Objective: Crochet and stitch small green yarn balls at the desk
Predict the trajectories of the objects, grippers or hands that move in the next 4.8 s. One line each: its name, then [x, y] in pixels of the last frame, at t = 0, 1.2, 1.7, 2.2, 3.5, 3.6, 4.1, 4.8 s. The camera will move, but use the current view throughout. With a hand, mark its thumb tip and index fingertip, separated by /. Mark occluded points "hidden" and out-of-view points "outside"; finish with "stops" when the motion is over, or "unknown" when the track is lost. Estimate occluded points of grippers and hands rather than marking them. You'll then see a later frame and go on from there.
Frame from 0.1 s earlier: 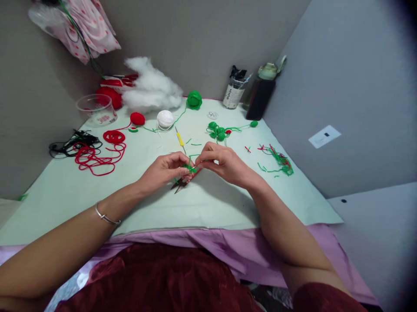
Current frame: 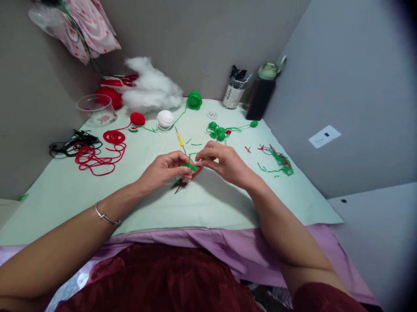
metal yarn needle: hidden hidden [207, 146] [196, 164] [189, 162] [188, 162] [271, 109] [199, 160]
green yarn strand: [192, 155] [216, 149] [211, 164] [200, 172] [193, 180] [193, 178] [218, 146] [193, 154]
right hand: [198, 162]/[196, 163] [265, 117]/[242, 123] [213, 146]/[211, 149] [203, 159]/[199, 165] [193, 169]/[189, 173] [195, 163]/[191, 167] [270, 110]/[259, 119] [206, 155]/[201, 158]

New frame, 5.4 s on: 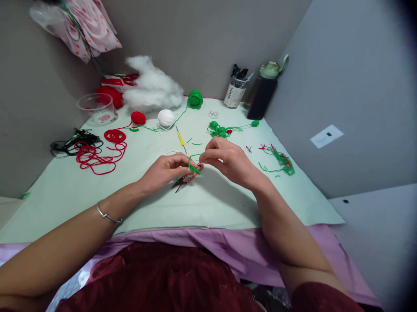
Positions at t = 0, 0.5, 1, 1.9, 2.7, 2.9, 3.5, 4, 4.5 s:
green yarn strand: [194, 156] [193, 157] [191, 157] [212, 148] [199, 165] [199, 166] hidden hidden [207, 152]
left hand: [195, 170]/[196, 169] [194, 170]/[195, 169] [194, 166]/[192, 165] [192, 167]/[188, 164] [191, 164]/[193, 162] [191, 164]/[193, 163] [193, 166]/[193, 164] [193, 164]/[188, 164] [193, 168]/[185, 166]
right hand: [204, 158]/[202, 165] [202, 161]/[197, 166] [199, 159]/[190, 157] [243, 118]/[239, 128] [205, 154]/[199, 159] [205, 155]/[200, 160] [200, 159]/[195, 162] [193, 165]/[185, 164] [237, 119]/[233, 130]

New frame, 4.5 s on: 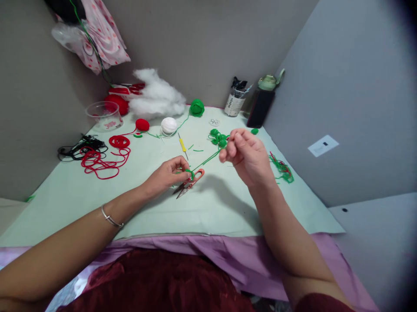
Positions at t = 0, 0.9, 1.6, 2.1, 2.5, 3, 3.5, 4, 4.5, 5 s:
metal yarn needle: hidden [201, 168] hidden hidden hidden [245, 129] [201, 165] [201, 166] [200, 169] [197, 172]
green yarn strand: [208, 159] [204, 157] hidden hidden [197, 178] [211, 156] [199, 159] [198, 159] [198, 160] [190, 162]
left hand: [194, 174]/[187, 172] [194, 172]/[194, 169] [195, 173]/[195, 172] [194, 173]/[192, 173] [196, 177]/[194, 176] [196, 175]/[191, 174] [196, 174]/[196, 171] [194, 172]/[194, 171] [195, 173]/[195, 172] [196, 174]/[195, 174]
right hand: [237, 130]/[234, 139] [206, 164]/[202, 166] [200, 168]/[196, 171] [198, 168]/[190, 167] [197, 168]/[196, 170] [251, 125]/[243, 131] [206, 163]/[204, 166] [207, 163]/[204, 168] [205, 164]/[202, 168] [200, 169]/[196, 172]

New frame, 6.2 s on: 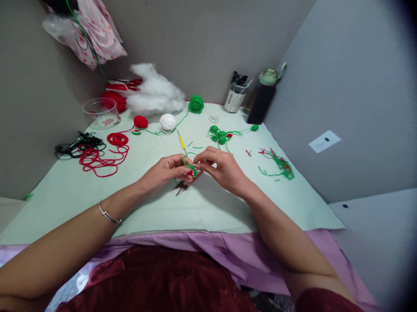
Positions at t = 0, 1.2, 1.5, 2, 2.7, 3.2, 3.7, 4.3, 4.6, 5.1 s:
small green and red crochet piece: [192, 170] [191, 173] [192, 171] [193, 170] [193, 173] [192, 177] [186, 175] [183, 172] [184, 170] [185, 159]
metal yarn needle: [194, 164] [277, 112] [210, 151] [198, 164] hidden hidden [256, 114] hidden hidden hidden
green yarn strand: [186, 157] [230, 151] [205, 162] [198, 166] hidden hidden [212, 152] [200, 160] [194, 163] [185, 169]
left hand: [193, 169]/[192, 168] [195, 173]/[190, 173] [193, 169]/[194, 168] [192, 168]/[195, 167] [193, 170]/[195, 172] [194, 171]/[192, 173] [191, 172]/[189, 174] [189, 164]/[191, 172] [191, 162]/[193, 170] [190, 162]/[187, 160]
right hand: [197, 164]/[194, 166] [270, 110]/[265, 124] [213, 148]/[212, 150] [206, 159]/[200, 165] [200, 165]/[195, 169] [193, 169]/[189, 171] [254, 119]/[248, 127] [191, 172]/[183, 166] [190, 169]/[188, 170] [197, 158]/[193, 155]

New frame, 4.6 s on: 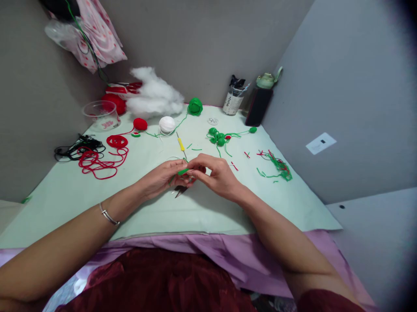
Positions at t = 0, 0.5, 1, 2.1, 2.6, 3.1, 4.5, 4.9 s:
small green and red crochet piece: [183, 172] [183, 161] [182, 159] [183, 162] [182, 160] [186, 168] [187, 176] [186, 173]
metal yarn needle: hidden hidden [193, 162] [190, 164] [189, 162] hidden [231, 136] [224, 138]
green yarn strand: [193, 165] [184, 171] [182, 170] [185, 172] [181, 171] [192, 177] [211, 158] [206, 155]
left hand: [190, 163]/[192, 172] [188, 164]/[186, 162] [185, 161]/[186, 159] [188, 163]/[187, 161] [187, 162]/[186, 161] [193, 171]/[192, 173] [194, 177]/[192, 181] [190, 167]/[187, 174]
right hand: [189, 171]/[187, 171] [196, 160]/[192, 156] [198, 163]/[195, 166] [190, 165]/[191, 168] [188, 168]/[191, 164] [191, 167]/[191, 170] [233, 126]/[238, 133] [228, 130]/[230, 135]

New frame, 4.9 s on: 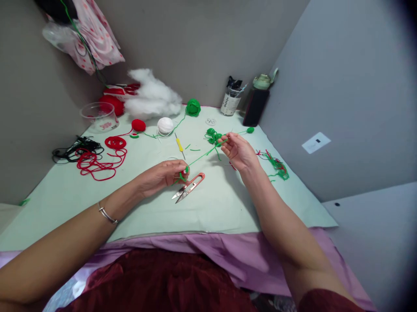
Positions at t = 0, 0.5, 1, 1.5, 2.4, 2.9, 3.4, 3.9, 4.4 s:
small green and red crochet piece: [184, 173] [178, 158] [172, 153] [172, 155] [176, 159] [150, 149] [124, 149] stops
orange thread snips: [189, 187] [183, 190] [193, 156] [194, 158] [188, 161] [199, 189] stops
metal yarn needle: [222, 139] hidden hidden hidden hidden hidden hidden [186, 152] [222, 133]
green yarn strand: [204, 155] [185, 162] [180, 168] [178, 165] [175, 159] [175, 159] [175, 159] [184, 159] [201, 151]
left hand: [188, 167]/[186, 174] [179, 157]/[182, 153] [179, 156]/[180, 145] [179, 156]/[181, 145] [183, 162]/[185, 150] [161, 139]/[160, 132] [167, 148]/[168, 142] [187, 159]/[185, 166] [186, 163]/[186, 167]
right hand: [226, 130]/[227, 136] [195, 188]/[188, 188] [205, 168]/[199, 164] [195, 164]/[189, 161] [191, 161]/[190, 169] [194, 160]/[187, 156] [194, 161]/[192, 164] [187, 154]/[189, 156] [226, 126]/[229, 131]

